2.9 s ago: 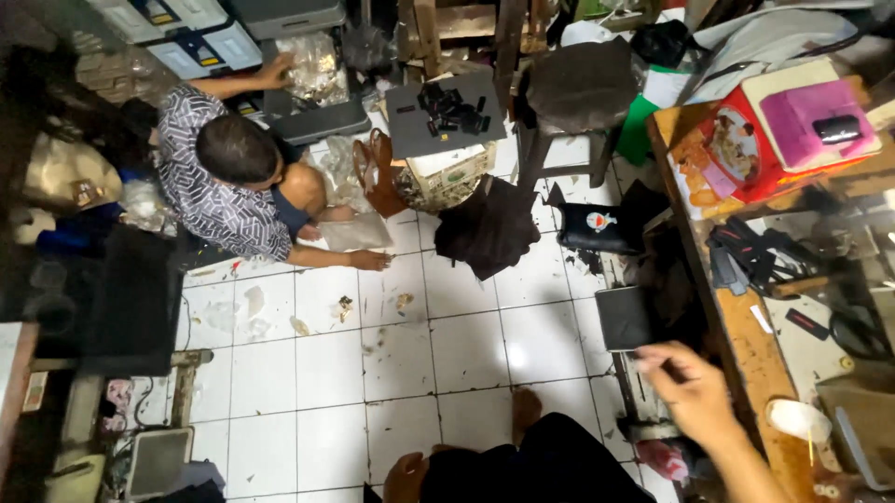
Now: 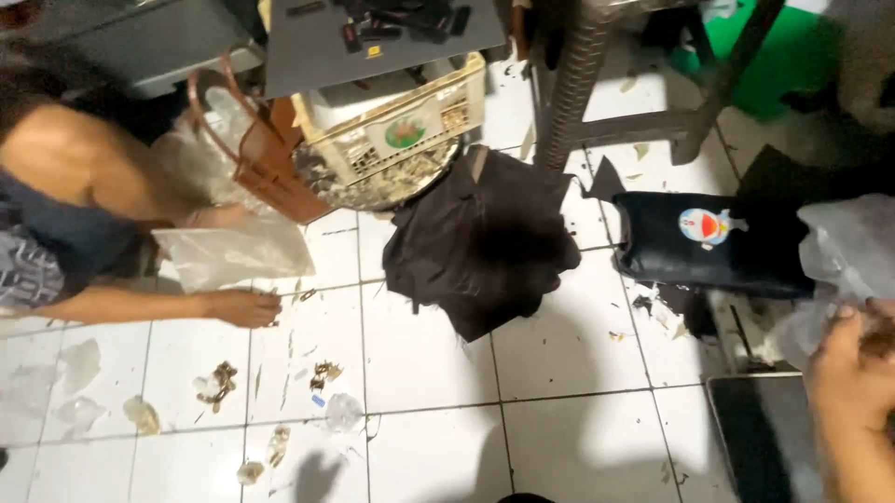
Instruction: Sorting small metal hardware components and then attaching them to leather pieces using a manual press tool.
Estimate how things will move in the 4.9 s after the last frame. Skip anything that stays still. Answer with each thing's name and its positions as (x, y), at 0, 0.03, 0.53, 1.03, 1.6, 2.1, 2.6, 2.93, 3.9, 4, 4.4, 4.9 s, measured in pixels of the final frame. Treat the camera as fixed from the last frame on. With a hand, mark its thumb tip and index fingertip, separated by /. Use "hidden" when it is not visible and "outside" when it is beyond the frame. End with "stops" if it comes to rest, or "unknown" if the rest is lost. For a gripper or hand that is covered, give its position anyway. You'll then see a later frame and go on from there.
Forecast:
white plastic bag with magenta print: (846, 272) (834, 266) (455, 460) (398, 454) (355, 502) (338, 498) (344, 487) (337, 497) outside outside stops
right hand: (838, 306)/(874, 307) (820, 306)/(859, 306) (485, 398)/(485, 395) (455, 398)/(471, 378) (392, 435)/(404, 430) (428, 439)/(426, 437) (398, 441)/(423, 450) (346, 495)/(352, 490) (356, 416)/(353, 403) (339, 408)/(330, 384) (341, 391)/(346, 385) (312, 392)/(319, 387)

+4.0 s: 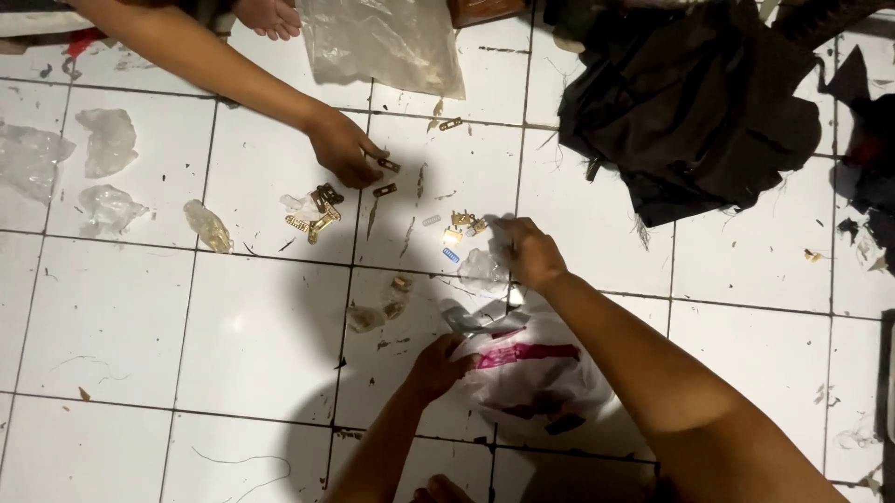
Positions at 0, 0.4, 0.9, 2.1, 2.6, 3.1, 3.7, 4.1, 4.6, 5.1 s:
white plastic bag with magenta print: (531, 370) (522, 363) (520, 365) (519, 367) (508, 380) (520, 353) (522, 338) (526, 350) stops
bunch of small gold fittings: (466, 224) (466, 224) (461, 232) hidden (492, 354) (513, 312) (522, 306) (528, 311) (521, 312) (513, 310)
small clear packet of metal parts: (365, 317) (365, 317) (365, 317) (365, 317) (365, 317) (365, 317) (363, 316) (428, 299) (438, 321) hidden
left hand: (480, 357)/(464, 342) (474, 357)/(459, 341) (472, 355)/(456, 339) (467, 355)/(458, 348) (470, 396)/(482, 349) (484, 363)/(492, 329) (366, 330)/(353, 310) (437, 318)/(425, 292) (449, 334)/(449, 311) (479, 357)/(469, 322)
right hand: (497, 253)/(489, 225) (487, 237)/(492, 233) (457, 230)/(462, 227) (505, 367)/(502, 354) (499, 405)/(489, 354) (511, 372)/(515, 326) (514, 364)/(514, 321) (477, 347)/(477, 311) (535, 322)/(530, 312) (527, 325)/(527, 298)

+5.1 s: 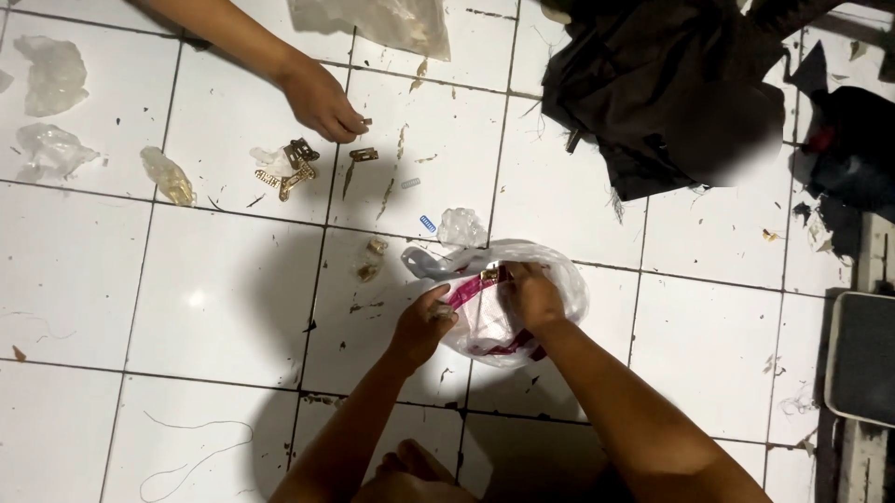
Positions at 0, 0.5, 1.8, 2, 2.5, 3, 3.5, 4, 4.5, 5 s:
white plastic bag with magenta print: (503, 300) (503, 300) (503, 300) (503, 300) (503, 300) (503, 300) (503, 300) (503, 300) (488, 306) (485, 303)
bunch of small gold fittings: (492, 275) (487, 279) (526, 279) (523, 280) (511, 266) stops
small clear packet of metal parts: hidden hidden (458, 314) (456, 309) (470, 298) (487, 301) (503, 319) (487, 302) (469, 319) (469, 319)
narrow clear packet of gold parts: (371, 258) (371, 258) (371, 258) (371, 258) (371, 258) (371, 258) (379, 249) (375, 278) (470, 307) hidden
left hand: (458, 318)/(448, 286) (454, 312)/(435, 278) (444, 283)/(460, 282) (437, 281)/(461, 278) (449, 279)/(468, 261) (481, 315)/(480, 282) (395, 272)/(366, 234) (388, 280)/(376, 270) (485, 322)/(477, 293) (425, 293)/(420, 279)
right hand: (505, 292)/(506, 266) (487, 282)/(485, 273) (529, 268)/(527, 261) (522, 276)/(522, 266) (473, 318)/(482, 292) (490, 300)/(499, 290) (495, 304)/(505, 294) (479, 315)/(491, 288) (531, 302)/(559, 273) (535, 283)/(559, 260)

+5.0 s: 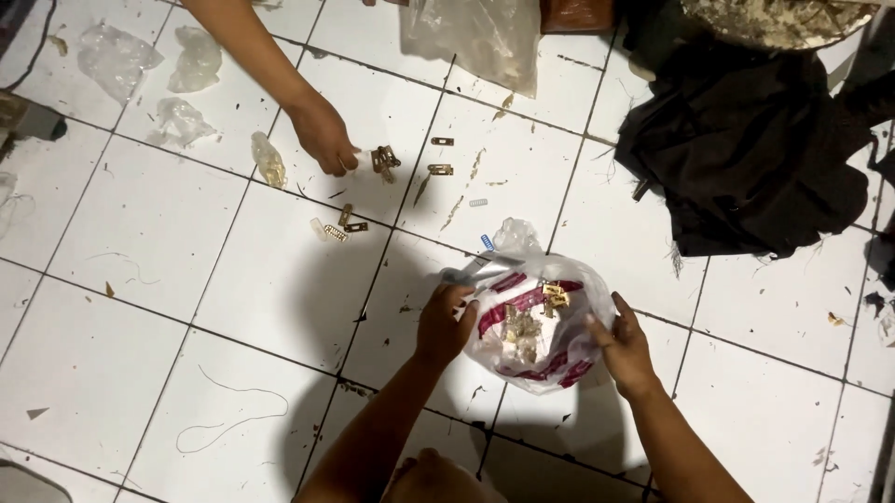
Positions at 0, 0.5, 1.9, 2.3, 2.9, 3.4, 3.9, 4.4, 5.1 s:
left hand: (476, 303)/(474, 288) (457, 344)/(453, 336) (459, 360)/(458, 348) stops
right hand: (587, 313)/(612, 297) (615, 360)/(621, 372) stops

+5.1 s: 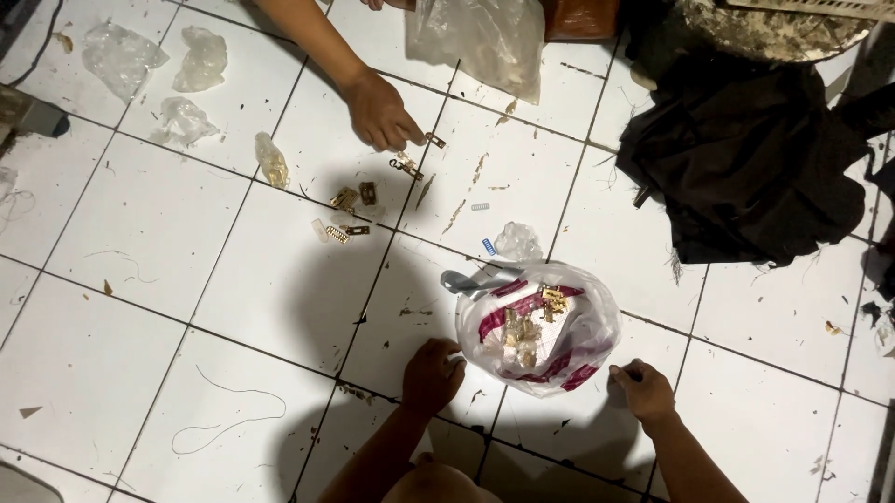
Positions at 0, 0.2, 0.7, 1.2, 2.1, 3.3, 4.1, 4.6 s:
bunch of brass plates: (355, 197) (355, 197) (355, 197) (355, 197) (374, 199) (517, 331) (468, 346) (468, 346)
small brass plate: hidden hidden hidden hidden hidden (414, 330) (405, 314) hidden
left hand: (460, 362)/(457, 352) (460, 363)/(458, 351) (458, 359)/(455, 347) (388, 251)/(327, 231) (382, 201)/(365, 187) (527, 351)/(532, 327) (413, 320)/(398, 316) (388, 280)/(379, 275)
right hand: (612, 367)/(618, 382) (612, 367)/(618, 382) (611, 367)/(616, 381) (615, 368)/(621, 385) (615, 366)/(628, 383) (555, 275)/(555, 261) (547, 316)/(541, 290) (590, 326)/(623, 289)

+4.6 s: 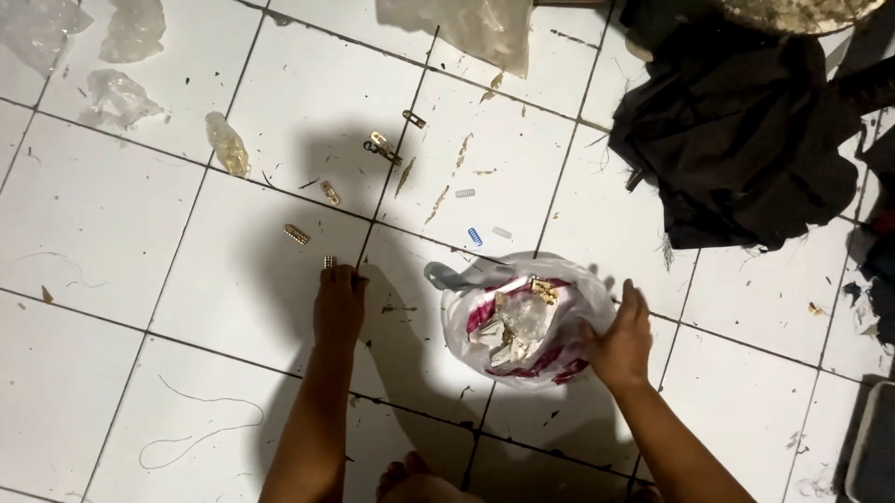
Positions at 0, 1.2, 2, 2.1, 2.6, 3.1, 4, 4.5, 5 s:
white plastic bag with magenta print: (526, 319) (473, 330) (474, 334) (476, 334) (475, 332) (476, 337) (475, 335) (473, 339) (469, 344)
gold lettered metal plate: (296, 233) (296, 233) (352, 260) (414, 304) hidden hidden hidden hidden hidden
left hand: (365, 281)/(355, 276) (339, 274)/(333, 266) (356, 268)/(355, 265) (415, 306)/(410, 305) (338, 195)/(316, 194) (384, 161)/(385, 145) (366, 158)/(372, 166) (379, 144)/(374, 147) (411, 133)/(402, 138)
right hand: (579, 326)/(614, 287) (522, 336)/(521, 319) (524, 334)/(530, 305) (524, 333)/(529, 305) (525, 335)/(528, 306) (519, 324)/(525, 308) (516, 331)/(528, 301) (512, 334)/(527, 307) (522, 346)/(531, 310)

